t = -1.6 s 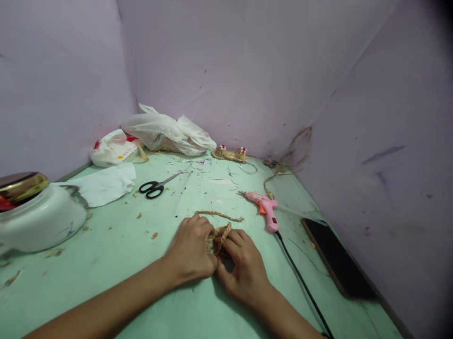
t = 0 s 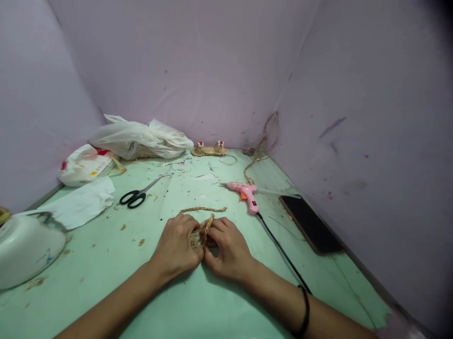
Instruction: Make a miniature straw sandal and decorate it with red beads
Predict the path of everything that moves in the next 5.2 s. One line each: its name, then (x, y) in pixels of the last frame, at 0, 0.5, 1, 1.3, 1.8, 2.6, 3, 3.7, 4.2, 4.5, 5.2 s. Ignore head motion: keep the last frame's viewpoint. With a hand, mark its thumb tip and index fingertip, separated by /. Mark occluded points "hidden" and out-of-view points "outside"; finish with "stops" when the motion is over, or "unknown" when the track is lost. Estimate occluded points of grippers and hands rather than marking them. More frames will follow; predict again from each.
right hand: (208, 250)/(201, 241) (208, 250)/(202, 243) (208, 250)/(201, 242) (208, 250)/(201, 241) (208, 249)/(199, 241) (207, 250)/(199, 238) (207, 250)/(198, 239) (208, 248)/(199, 241) (208, 248)/(200, 242) (212, 248)/(205, 242) (220, 234)/(221, 229)

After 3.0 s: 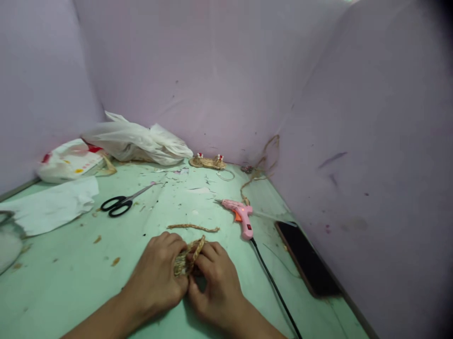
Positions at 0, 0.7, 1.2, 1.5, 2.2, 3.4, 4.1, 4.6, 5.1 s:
woven straw sandal with braided strap: (182, 262) (185, 262) (185, 263) (186, 262) (195, 264) (202, 307) (196, 281) (183, 263) (186, 253)
pink hot glue gun: (240, 211) (240, 211) (240, 211) (240, 211) (240, 211) (240, 211) (240, 211) (241, 211) (257, 216)
left hand: (181, 266)/(190, 261) (182, 270)/(191, 259) (183, 272)/(190, 259) (180, 274)/(189, 256) (184, 276)/(195, 256) unknown
right hand: (194, 281)/(185, 266) (195, 279)/(186, 268) (195, 277)/(187, 270) (200, 280)/(193, 272) (211, 262)/(213, 255) (235, 294)/(239, 324) (219, 253)/(221, 243) (243, 222)/(249, 227) (252, 237)/(245, 225)

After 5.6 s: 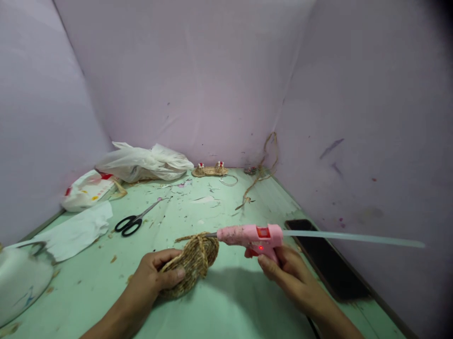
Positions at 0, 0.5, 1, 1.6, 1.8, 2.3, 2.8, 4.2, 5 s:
pink hot glue gun: (256, 238) (252, 241) (251, 242) (252, 241) (251, 243) (257, 243) (243, 252) (251, 246) (252, 247)
left hand: (189, 271)/(193, 258) (190, 272)/(194, 260) (191, 273)/(195, 265) (190, 272)/(196, 261) (190, 273)/(195, 265) (188, 270)/(192, 266) (191, 270)/(195, 270) (190, 272)/(194, 271) (190, 273)/(194, 275)
right hand: (257, 255)/(248, 254) (254, 257)/(246, 254) (253, 258)/(247, 256) (253, 257)/(238, 241) (253, 259)/(240, 252) (258, 261)/(249, 252) (247, 267)/(232, 247) (255, 262)/(241, 254) (259, 263)/(248, 250)

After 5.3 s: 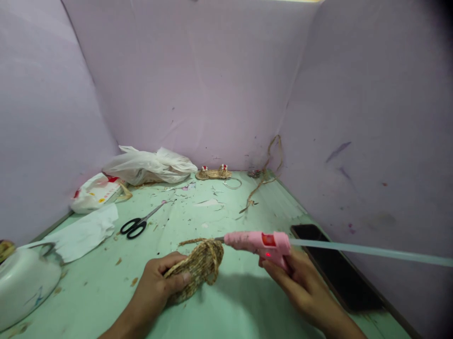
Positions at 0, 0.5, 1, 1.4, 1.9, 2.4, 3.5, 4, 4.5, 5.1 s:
woven straw sandal with braided strap: (196, 269) (191, 273) (189, 270) (192, 273) (192, 273) (193, 273) (188, 287) (196, 286) (203, 284) (203, 291)
pink hot glue gun: (263, 245) (252, 248) (275, 241) (256, 266) (253, 267) (252, 266) (253, 236) stops
left hand: (192, 274)/(195, 270) (194, 275)/(197, 262) (188, 277)/(193, 269) (183, 285)/(194, 282) (183, 286)/(196, 283) (185, 284)/(196, 282) (188, 268)/(194, 274) (191, 277)/(199, 277) (186, 281)/(198, 274) (187, 288)/(200, 279)
right hand: (265, 259)/(261, 264) (250, 267)/(244, 262) (262, 263)/(258, 256) (251, 283)/(237, 262) (253, 285)/(237, 261) (251, 284)/(234, 263) (222, 279)/(215, 272) (206, 291)/(208, 281) (209, 290)/(210, 260) (218, 291)/(211, 245)

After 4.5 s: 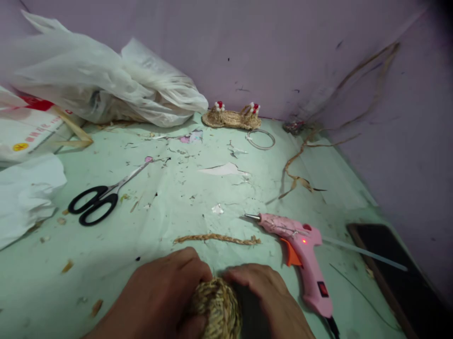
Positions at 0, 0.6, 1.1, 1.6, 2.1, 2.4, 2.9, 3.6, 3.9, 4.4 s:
woven straw sandal with braided strap: (212, 309) (212, 317) (212, 321) (211, 321) (211, 322) (191, 332) outside outside outside outside
left hand: (185, 320)/(204, 299) (186, 328)/(206, 301) (179, 330)/(203, 303) (178, 334)/(198, 307) (180, 331)/(199, 304) (177, 319)/(205, 271) (130, 316)/(114, 314) outside/(184, 306) outside/(179, 331) outside
right hand: outside/(227, 282) (233, 311)/(229, 256) outside/(230, 252) outside/(233, 252) outside/(231, 252) outside/(240, 260) (293, 330)/(287, 281) outside/(228, 299) outside outside/(230, 294)

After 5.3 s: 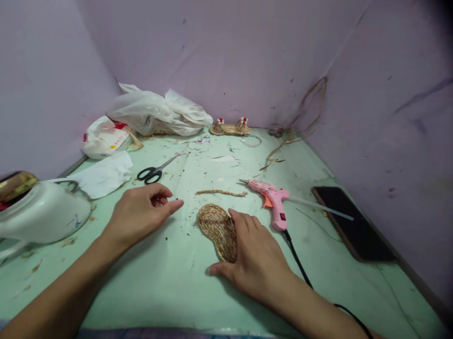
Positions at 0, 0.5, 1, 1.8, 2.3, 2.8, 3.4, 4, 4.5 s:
woven straw sandal with braided strap: (221, 233) (230, 224) (232, 222) (232, 221) (230, 222) (230, 222) (236, 222) stops
left hand: (179, 200)/(169, 201) (202, 234)/(210, 234) (216, 238)/(221, 235) (215, 236)/(220, 237) (216, 238)/(224, 237) (214, 254)/(222, 236) (183, 197)/(186, 201) (186, 200)/(182, 212) (182, 201)/(167, 218)
right hand: (214, 264)/(227, 214) (239, 238)/(233, 233) (231, 242)/(228, 237) (236, 245)/(231, 238) (233, 241)/(229, 235) (242, 250)/(230, 237) (300, 211)/(296, 224) (311, 199)/(298, 212) (306, 195)/(302, 212)

